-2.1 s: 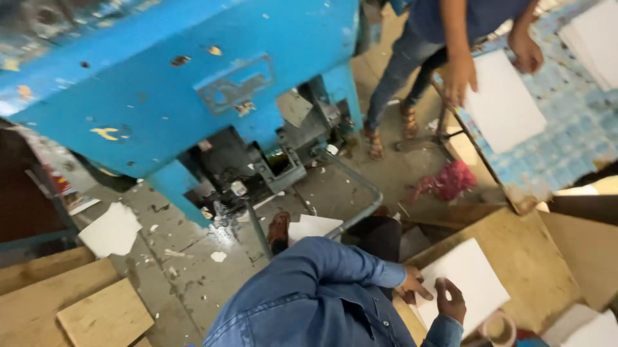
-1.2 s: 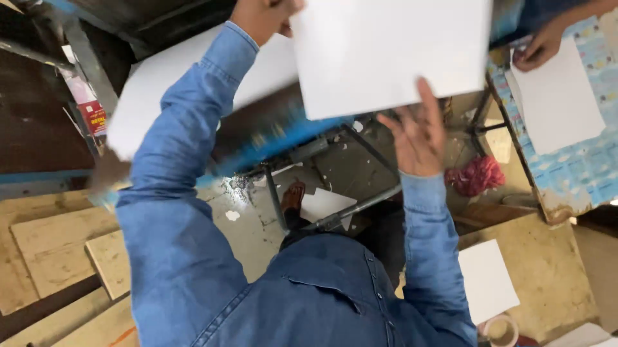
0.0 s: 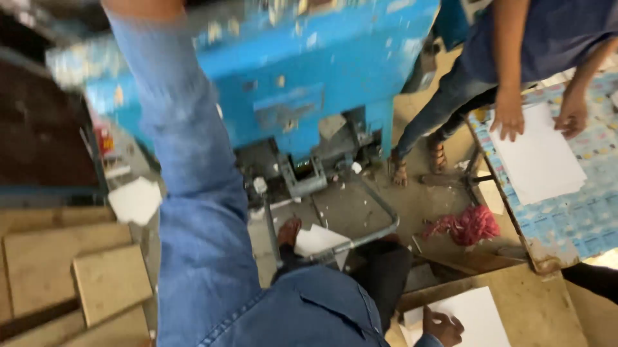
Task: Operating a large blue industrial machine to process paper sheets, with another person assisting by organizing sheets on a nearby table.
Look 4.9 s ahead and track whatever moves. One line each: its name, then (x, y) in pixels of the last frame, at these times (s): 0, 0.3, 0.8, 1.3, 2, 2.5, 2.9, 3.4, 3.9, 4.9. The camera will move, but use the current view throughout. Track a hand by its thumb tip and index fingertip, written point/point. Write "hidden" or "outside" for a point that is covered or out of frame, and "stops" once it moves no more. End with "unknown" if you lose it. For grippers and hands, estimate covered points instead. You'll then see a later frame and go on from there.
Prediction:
white paper sheet: (464, 323) (458, 321) (449, 299) (349, 98) hidden hidden hidden hidden (526, 124) (526, 124)
white paper sheet: hidden hidden (479, 325) (479, 325) (472, 337) (476, 329) (458, 282) (335, 53) (307, 97) hidden
white paper sheet: hidden hidden hidden hidden hidden hidden (470, 319) (470, 319) (470, 319) (443, 310)
left hand: (266, 19)/(255, 3) (374, 176)/(381, 170) (416, 291)/(422, 286) (292, 88)/(292, 87) (318, 82)/(320, 69) (436, 322)/(435, 320) (406, 263)/(415, 258) (265, 38)/(267, 35) (252, 82)/(250, 78) (403, 306)/(406, 300)
right hand: (428, 304)/(436, 312) (442, 313)/(448, 321) (455, 310)/(472, 311) (386, 138)/(396, 121) (423, 311)/(439, 322) (450, 317)/(453, 323) (454, 302)/(474, 300) (362, 110)/(370, 84) (416, 225)/(419, 219) (427, 304)/(432, 305)

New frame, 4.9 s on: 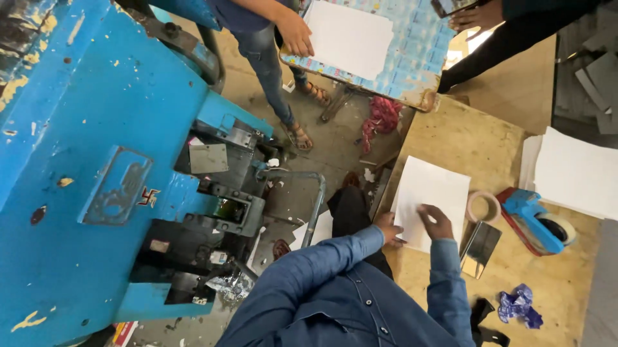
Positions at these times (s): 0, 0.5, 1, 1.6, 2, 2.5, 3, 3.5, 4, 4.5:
white paper sheet: (432, 202) (301, 164) (169, 168) (77, 167) stops
white paper sheet: hidden (423, 202) (423, 202) (436, 206) (444, 203) (414, 194) (127, 128) (159, 169) hidden hidden
white paper sheet: hidden hidden hidden hidden hidden (383, 201) (383, 201) (383, 201) (429, 190) (430, 197)
left hand: (407, 229)/(405, 221) (250, 195)/(256, 189) (142, 193)/(137, 191) (114, 167)/(97, 159) (350, 197)/(357, 191) (384, 213)/(388, 202) (96, 166)/(87, 152) (129, 192)/(125, 193) (135, 159)/(128, 147) (412, 221)/(411, 217)
right hand: (418, 211)/(422, 207) (344, 182)/(342, 166) (259, 174)/(249, 159) (395, 213)/(411, 208) (414, 216)/(423, 215) (433, 199)/(442, 184) (234, 156)/(213, 125) (298, 175)/(292, 163) (392, 212)/(405, 211) (412, 203)/(417, 203)

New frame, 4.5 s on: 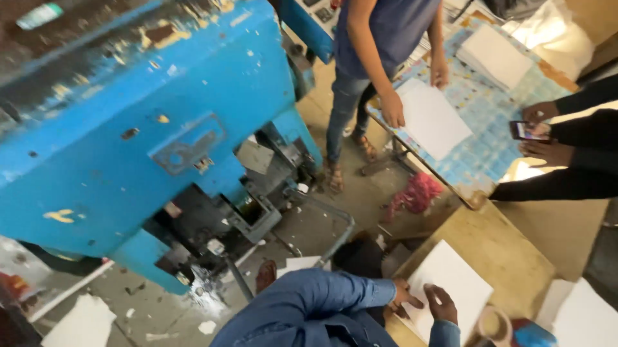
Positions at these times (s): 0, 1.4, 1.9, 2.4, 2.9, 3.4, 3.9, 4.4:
white paper sheet: (448, 289) (238, 158) hidden hidden hidden hidden (412, 96) (412, 96)
white paper sheet: hidden (442, 265) (449, 283) (438, 289) (373, 201) (252, 129) (217, 132) hidden
white paper sheet: hidden hidden hidden hidden (424, 243) (424, 243) (438, 277) (446, 275)
left hand: (423, 303)/(422, 300) (197, 162)/(194, 161) (251, 101)/(255, 93) (408, 303)/(402, 289) (320, 209)/(325, 204) (198, 129)/(197, 126) (178, 127)/(163, 120) (361, 222)/(369, 220)
right hand: (427, 287)/(431, 290) (397, 242)/(393, 233) (405, 281)/(418, 287) (419, 288)/(426, 288) (389, 234)/(401, 220) (284, 163)/(285, 141) (404, 265)/(422, 263) (424, 283)/(431, 285)

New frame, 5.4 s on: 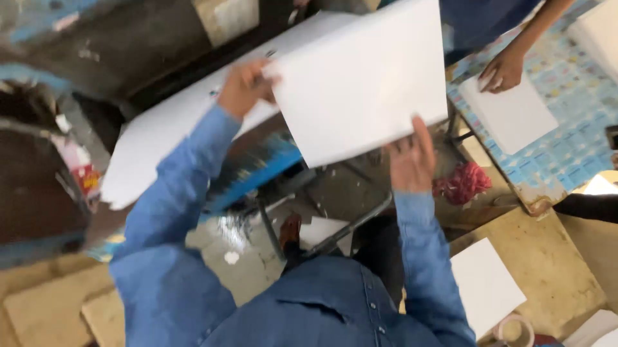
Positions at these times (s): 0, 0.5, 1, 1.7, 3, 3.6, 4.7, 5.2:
white paper sheet: (359, 85) (290, 108) hidden hidden (526, 88) (526, 88) (526, 88) hidden
white paper sheet: (483, 287) (483, 287) (475, 292) (445, 262) (281, 82) hidden hidden (530, 87)
white paper sheet: hidden hidden hidden (493, 285) (477, 273) (474, 269) (305, 85) (286, 105)
left hand: (281, 84)/(283, 79) (246, 104)/(239, 103) (319, 72)/(320, 61) (425, 262)/(433, 253) (237, 80)/(225, 70) (416, 238)/(427, 243) (254, 71)/(253, 63) (232, 81)/(211, 64)
right hand: (415, 149)/(415, 121) (423, 188)/(424, 171) (428, 273)/(441, 281) (455, 278)/(463, 276) (423, 258)/(437, 257) (438, 267)/(442, 273) (379, 210)/(382, 189) unknown

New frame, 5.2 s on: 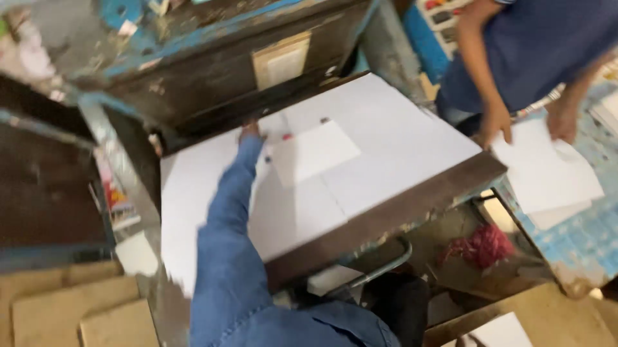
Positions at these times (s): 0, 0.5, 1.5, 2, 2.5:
white paper sheet: (503, 343) (502, 339) (423, 198) (323, 172) (303, 133)
left hand: (269, 127)/(253, 111) (348, 97)/(354, 98) (364, 182)/(376, 176) (290, 157)/(283, 152) (295, 116)/(293, 102)

